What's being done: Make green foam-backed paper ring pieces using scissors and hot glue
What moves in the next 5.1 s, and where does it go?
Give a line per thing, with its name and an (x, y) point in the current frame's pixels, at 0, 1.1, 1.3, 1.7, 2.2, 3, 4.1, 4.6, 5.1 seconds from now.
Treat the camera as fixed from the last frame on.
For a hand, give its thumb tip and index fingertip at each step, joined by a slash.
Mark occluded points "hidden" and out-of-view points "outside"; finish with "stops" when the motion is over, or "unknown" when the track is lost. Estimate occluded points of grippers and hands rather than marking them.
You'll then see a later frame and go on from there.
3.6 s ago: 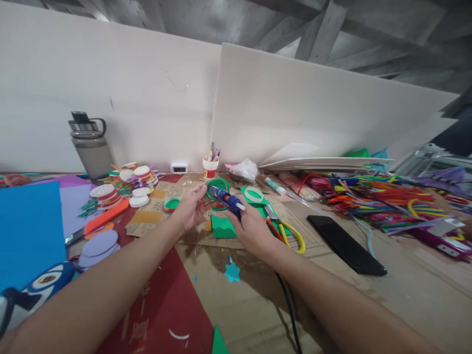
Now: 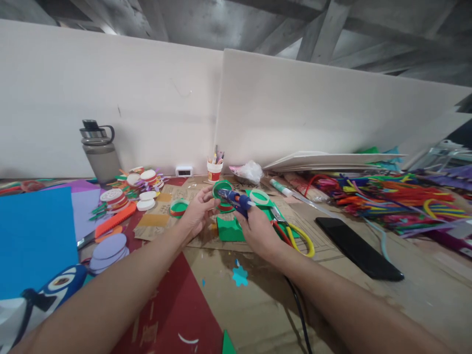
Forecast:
left hand: (222, 200)/(216, 186) (218, 195)/(216, 188) (219, 196)/(216, 187) (220, 198)/(216, 188) (214, 190)/(213, 193) (217, 193)/(212, 192) (219, 197)/(213, 193) (216, 193)/(215, 191) (218, 193)/(215, 189)
right hand: (235, 209)/(232, 201) (237, 209)/(234, 202) (237, 209)/(235, 202) (241, 205)/(240, 198) (235, 210)/(232, 201) (241, 205)/(239, 196) (239, 206)/(236, 196) (236, 209)/(233, 199) (241, 204)/(240, 194)

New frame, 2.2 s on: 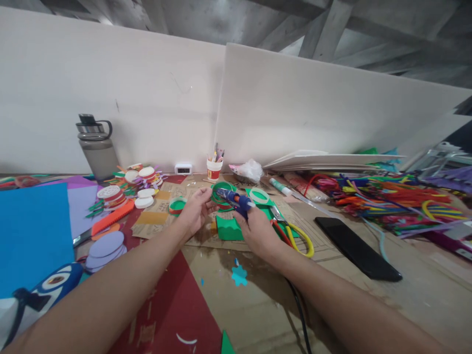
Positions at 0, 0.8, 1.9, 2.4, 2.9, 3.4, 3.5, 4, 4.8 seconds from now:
right hand: (235, 209)/(231, 200) (241, 204)/(239, 194) (239, 205)/(236, 195) (236, 208)/(232, 198) (241, 203)/(240, 193) (239, 204)/(236, 194) (241, 203)/(238, 193) (235, 209)/(232, 198) (238, 207)/(235, 196)

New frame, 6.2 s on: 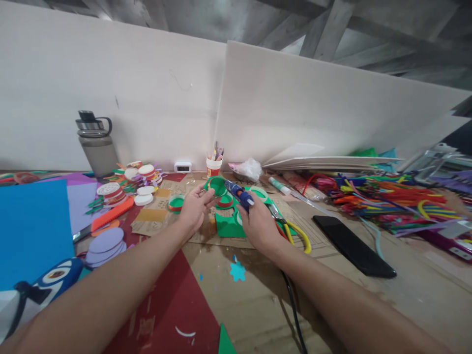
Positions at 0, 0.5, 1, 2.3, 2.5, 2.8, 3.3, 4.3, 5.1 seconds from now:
blue hot glue gun: (241, 196) (239, 197) (240, 195) (255, 190) (253, 191) (253, 191) (245, 194) (240, 198) (242, 193)
red paper ring on green foam: (216, 186) (220, 191) (219, 190) (222, 220) stops
red paper ring on green foam: (176, 204) (176, 204) (176, 204) (176, 204) (181, 203) (184, 201) (205, 191) (221, 187) (223, 186)
left hand: (217, 189)/(212, 185) (223, 196)/(219, 183) (223, 195)/(220, 184) (181, 190)/(182, 192) (181, 195)/(180, 196) (178, 196)/(177, 198) (200, 191)/(197, 180) (212, 181)/(221, 181) (216, 184)/(222, 181)
right hand: (238, 203)/(237, 192) (235, 206)/(233, 195) (238, 203)/(236, 194) (249, 190)/(245, 200) (247, 191)/(242, 201) (246, 191)/(243, 203) (238, 199)/(235, 203) (235, 205)/(231, 198) (239, 201)/(236, 195)

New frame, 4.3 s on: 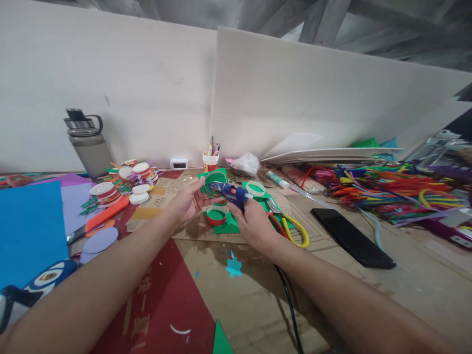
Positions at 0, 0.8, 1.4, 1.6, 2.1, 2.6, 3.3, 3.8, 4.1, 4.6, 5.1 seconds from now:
blue hot glue gun: (235, 194) (237, 189) (239, 187) (241, 187) (244, 183) (248, 180) (239, 187) (243, 184) (235, 190) (248, 182) (239, 187)
red paper ring on green foam: (215, 183) (215, 182) (218, 182) (217, 183) (221, 174) (225, 176) (219, 184) (222, 181) (218, 181) stops
left hand: (206, 178)/(215, 177) (210, 180)/(216, 177) (214, 183)/(219, 179) (214, 185)/(215, 182) (216, 174)/(221, 168) (221, 179)/(221, 168) (215, 174)/(220, 174) (219, 180)/(218, 178) (214, 180)/(214, 179) (217, 183)/(216, 175) (215, 179)/(219, 176)
right hand: (230, 201)/(226, 194) (233, 197)/(231, 190) (235, 196)/(233, 190) (235, 195)/(233, 189) (236, 193)/(236, 186) (241, 189)/(239, 186) (235, 195)/(234, 189) (237, 194)/(237, 188) (232, 199)/(230, 191) (240, 191)/(240, 186) (236, 196)/(234, 190)

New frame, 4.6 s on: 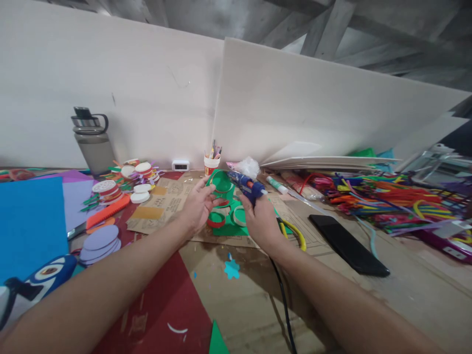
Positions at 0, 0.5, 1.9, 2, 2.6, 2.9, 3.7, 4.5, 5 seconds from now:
blue hot glue gun: (249, 186) (240, 190) (229, 199) (230, 199) (232, 199) (231, 200) (238, 193) (265, 181) (258, 181)
red paper ring on green foam: (220, 183) (219, 186) (202, 189) (204, 189) (204, 190) (205, 190) (199, 188) (194, 200) (194, 200)
left hand: (219, 185)/(217, 178) (216, 182)/(220, 179) (198, 182)/(199, 184) (198, 182)/(200, 184) (200, 182)/(202, 184) (200, 183)/(202, 185) (193, 180)/(192, 182) (187, 175)/(193, 179) (251, 216)/(245, 226)
right hand: (240, 194)/(241, 190) (236, 199)/(235, 193) (225, 207)/(221, 201) (226, 206)/(223, 201) (226, 205)/(226, 198) (226, 207)/(224, 199) (233, 199)/(231, 196) (253, 186)/(250, 191) (250, 188)/(246, 188)

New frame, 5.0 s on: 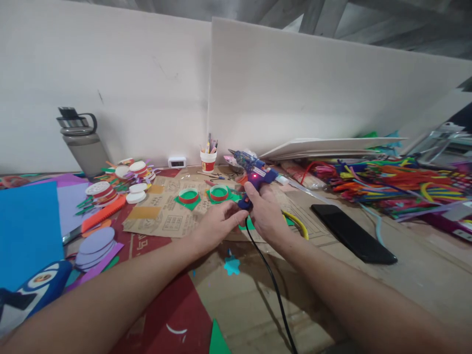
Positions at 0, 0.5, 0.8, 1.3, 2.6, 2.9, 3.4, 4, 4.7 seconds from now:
blue hot glue gun: (255, 173) (227, 176) (202, 160) (186, 163) (174, 164) (173, 164) (172, 164) (173, 164) (144, 148)
red paper ring on green foam: (216, 214) (216, 214) (216, 214) (215, 213) (184, 214) stops
red paper ring on green foam: (218, 194) (218, 194) (218, 194) (218, 194) (218, 194) (215, 195) (199, 190) stops
white paper ring on green foam: (219, 219) (219, 219) (219, 219) (219, 219) (219, 219) (219, 219) (219, 219) (219, 219) (194, 232)
right hand: (246, 182)/(243, 182) (230, 194)/(225, 184) (224, 205)/(222, 202) (221, 221)/(215, 226) (229, 201)/(225, 196) (226, 197)/(223, 198) (214, 186)/(210, 181) (243, 207)/(241, 202) (215, 237)/(200, 216)

